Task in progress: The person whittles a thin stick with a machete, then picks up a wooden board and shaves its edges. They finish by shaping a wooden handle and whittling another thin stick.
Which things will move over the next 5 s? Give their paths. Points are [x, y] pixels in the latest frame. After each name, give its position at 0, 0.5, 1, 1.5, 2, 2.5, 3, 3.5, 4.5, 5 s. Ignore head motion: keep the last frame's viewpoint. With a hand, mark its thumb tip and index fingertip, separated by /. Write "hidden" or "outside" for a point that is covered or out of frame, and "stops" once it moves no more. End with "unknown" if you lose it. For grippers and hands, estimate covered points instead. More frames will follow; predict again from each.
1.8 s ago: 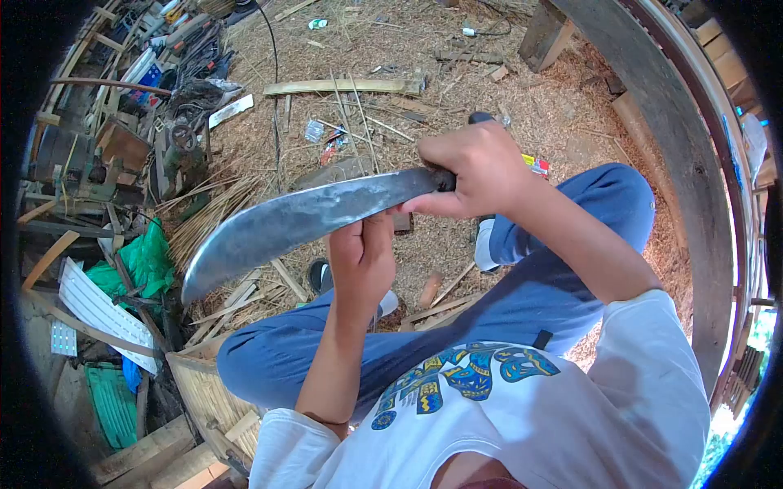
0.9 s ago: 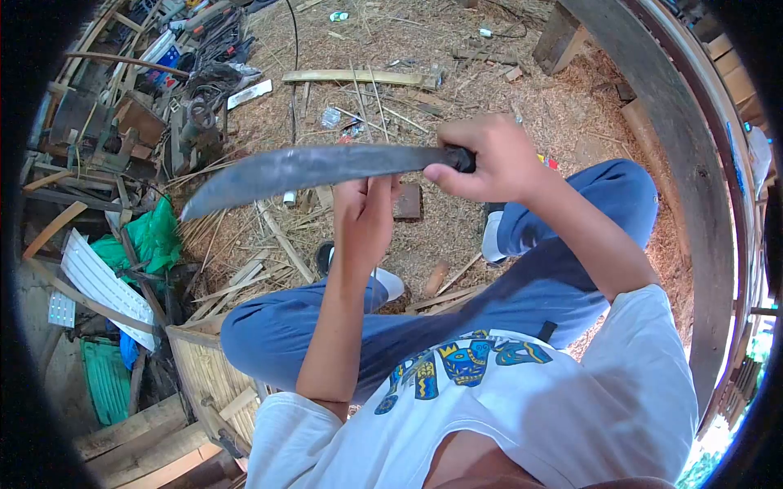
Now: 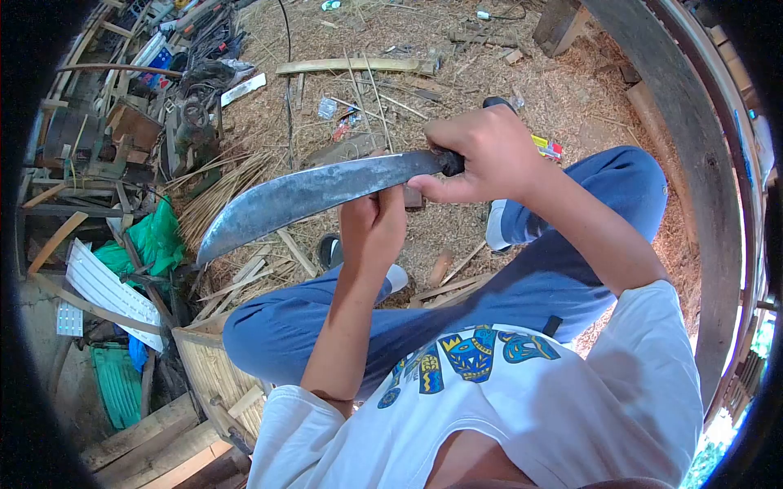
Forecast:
machete with black handle: [349, 182] [356, 186] [460, 63] [312, 142] [340, 197] [343, 201] [348, 206] [428, 66] [377, 136] [354, 78]
thin bamboo stick: hidden hidden [272, 135] [380, 283] [395, 289] [394, 287] [357, 251] [315, 206] [255, 182] [175, 232]
left hand: [389, 171]/[391, 162] [392, 174]/[395, 171] [276, 160]/[299, 183] [359, 160]/[376, 166] [371, 185]/[387, 189] [382, 186]/[394, 184] [382, 187]/[390, 195] [221, 176]/[238, 177] [198, 183]/[199, 157] [127, 264]/[121, 247]
right hand: [421, 187]/[457, 154] [423, 183]/[456, 151] [487, 89]/[495, 111] [425, 170]/[456, 143] [417, 208]/[437, 157] [414, 212]/[434, 158] [420, 204]/[442, 161] [458, 87]/[477, 130] [400, 187]/[414, 183] [360, 135]/[371, 128]

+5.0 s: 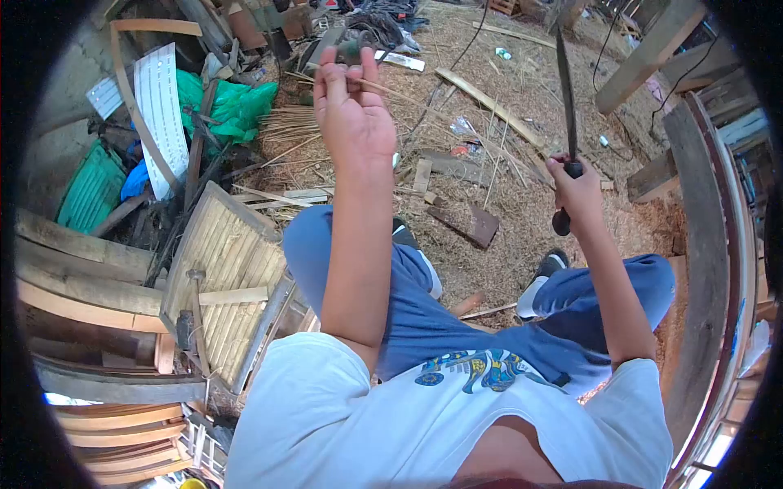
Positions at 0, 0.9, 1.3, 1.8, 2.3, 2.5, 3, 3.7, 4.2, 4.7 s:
machete with black handle: [570, 128] [489, 126] [435, 88] [387, 68] [425, 94] [430, 99] [398, 93] [380, 92] [395, 119] [396, 149]
thin bamboo stick: [398, 95] [292, 132] [271, 152] hidden hidden hidden hidden hidden hidden hidden
left hand: [322, 68]/[327, 53] [204, 138]/[203, 141] [196, 156]/[190, 159] [202, 156]/[217, 154] [235, 128]/[256, 107] [243, 125]/[265, 104] [225, 151]/[240, 130] [245, 125]/[251, 114] [244, 127]/[247, 121] [241, 132]/[244, 126]
right hand: [551, 160]/[553, 162] [489, 174]/[507, 188] [444, 139]/[456, 132] [391, 93]/[396, 90] [420, 115]/[424, 117] [423, 120]/[427, 121] [395, 114]/[403, 112] [367, 105]/[369, 103] [387, 132]/[391, 132] [413, 163]/[415, 156]

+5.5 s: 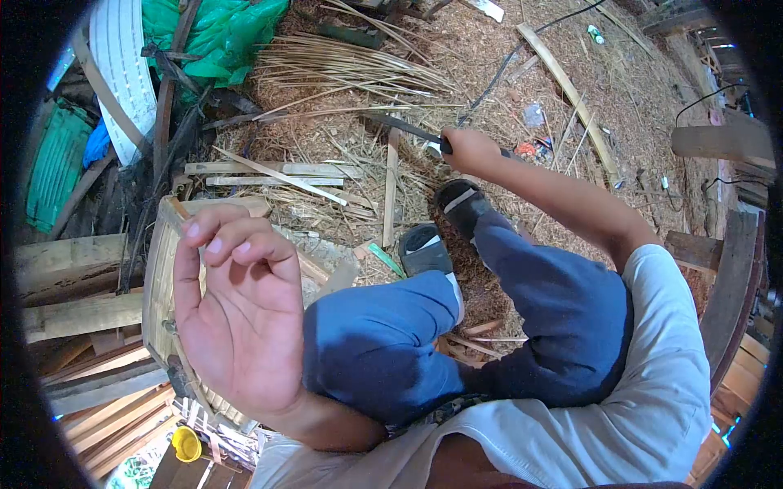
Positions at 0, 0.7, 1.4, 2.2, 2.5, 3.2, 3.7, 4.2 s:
machete with black handle: [422, 134] [435, 79] [541, 139] [578, 183] [578, 180] [578, 174] stops
pair of long thin bamboo sticks: [569, 144] [569, 144] [569, 144] [569, 144] [569, 144] [569, 144] [574, 155] [565, 163]
left hand: [183, 241]/[181, 230] [187, 239]/[187, 229] [276, 244]/[292, 254] [442, 203]/[452, 209] [435, 195]/[446, 196] [442, 183]/[453, 184] [449, 184]/[460, 182] [489, 189]/[494, 184]
right hand: [451, 156]/[450, 146] [452, 109]/[461, 103] [541, 171]/[551, 170] [558, 204]/[562, 205] [559, 199]/[564, 200] [555, 185]/[564, 191] [559, 182]/[567, 190] [559, 179]/[562, 184]

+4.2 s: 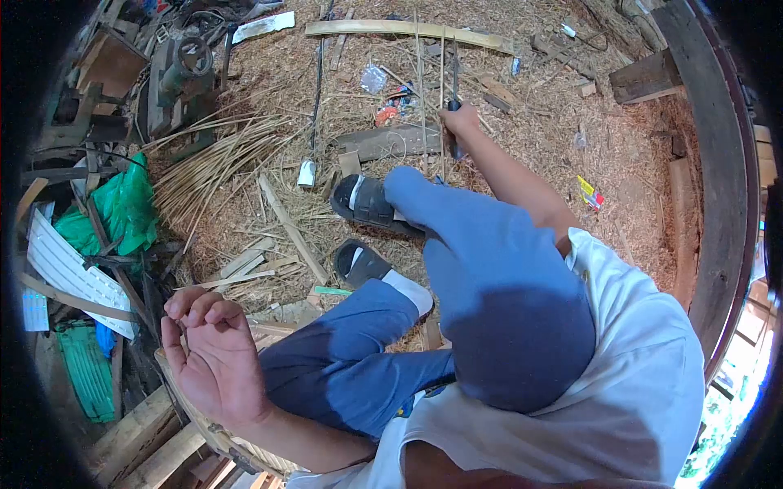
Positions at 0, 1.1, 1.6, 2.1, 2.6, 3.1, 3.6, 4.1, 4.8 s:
machete with black handle: [456, 90] [488, 96] [587, 214] [694, 202] [610, 136] [567, 76] [551, 53] [547, 49] [555, 50]
pair of long thin bamboo sticks: [433, 95] [475, 87] [518, 106] stops
left hand: [168, 321]/[169, 316] [173, 335]/[189, 332] [243, 246]/[265, 249] [270, 204]/[285, 212] [330, 203]/[333, 206] [440, 109]/[432, 105] [441, 58]/[446, 35] [423, 37]/[427, 13] [409, 26]/[416, 19]
right hand: [438, 114]/[450, 115] [482, 122]/[491, 115] [578, 237]/[583, 232] [689, 235]/[691, 214] [627, 135]/[630, 124] [585, 69]/[584, 59] [557, 59]/[567, 55] [548, 54]/[560, 53] [551, 53]/[565, 54]

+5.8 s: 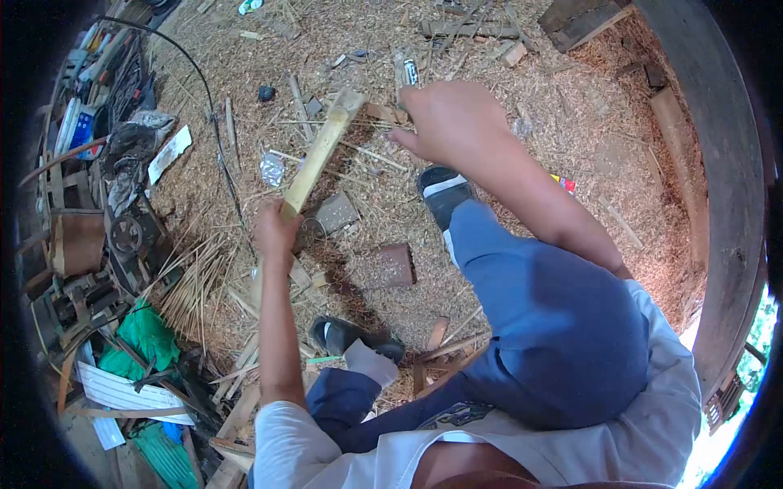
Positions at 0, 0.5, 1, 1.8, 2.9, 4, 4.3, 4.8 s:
machete with black handle: hidden hidden hidden hidden [440, 135] [406, 386] [382, 344] [380, 304]
long flat wooden board: [302, 186] [311, 201] [307, 202] [306, 204] [206, 291] [250, 368] [243, 358] [249, 345]
left hand: [300, 218]/[284, 205] [295, 244]/[295, 245] [288, 239]/[303, 236] [289, 242]/[297, 239] [207, 321]/[196, 313] [260, 397]/[263, 389] [259, 383]/[255, 374] [256, 363]/[251, 354]
right hand: [400, 137]/[422, 112] [398, 120]/[419, 98] [414, 118]/[433, 99] [413, 126]/[428, 111] [451, 144]/[463, 125] [404, 402]/[412, 389] [387, 367]/[397, 357] [393, 331]/[399, 320]

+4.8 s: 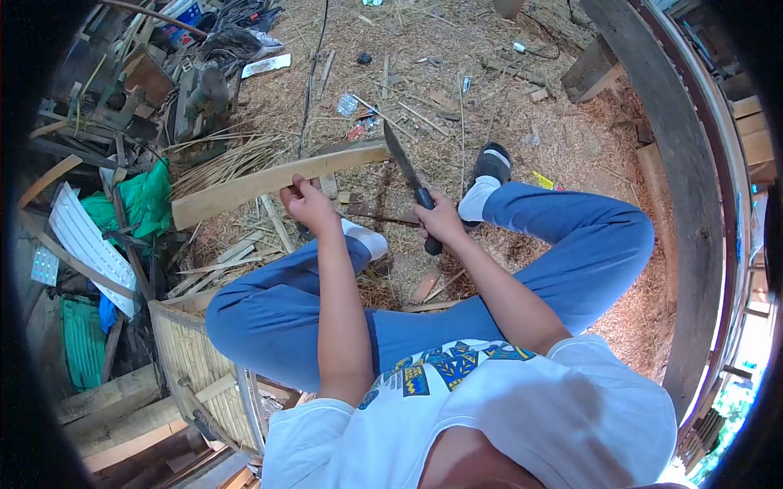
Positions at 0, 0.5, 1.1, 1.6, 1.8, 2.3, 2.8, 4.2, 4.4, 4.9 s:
machete with black handle: [412, 181] [411, 189] [414, 188] [416, 190] [415, 190] [414, 183] [410, 179] [402, 164] [402, 165] [392, 170]
long flat wooden board: [288, 176] [291, 162] [321, 159] [332, 163] [342, 170] [319, 146] [310, 150] [280, 157] [277, 157] [268, 158]
left hand: [295, 176]/[291, 173] [307, 165]/[305, 160] [293, 184]/[291, 137] [254, 242]/[269, 142] [262, 256]/[301, 156] [212, 199]/[275, 130] [196, 212]/[258, 147] [174, 207]/[223, 151] stops
right hand: [413, 207]/[419, 206] [414, 214]/[422, 207] [415, 216]/[424, 208] [418, 215]/[425, 211] [416, 216]/[424, 211] [415, 212]/[422, 206] [414, 210]/[421, 201] [400, 176]/[404, 194] [402, 175]/[405, 192] [396, 181]/[401, 198]

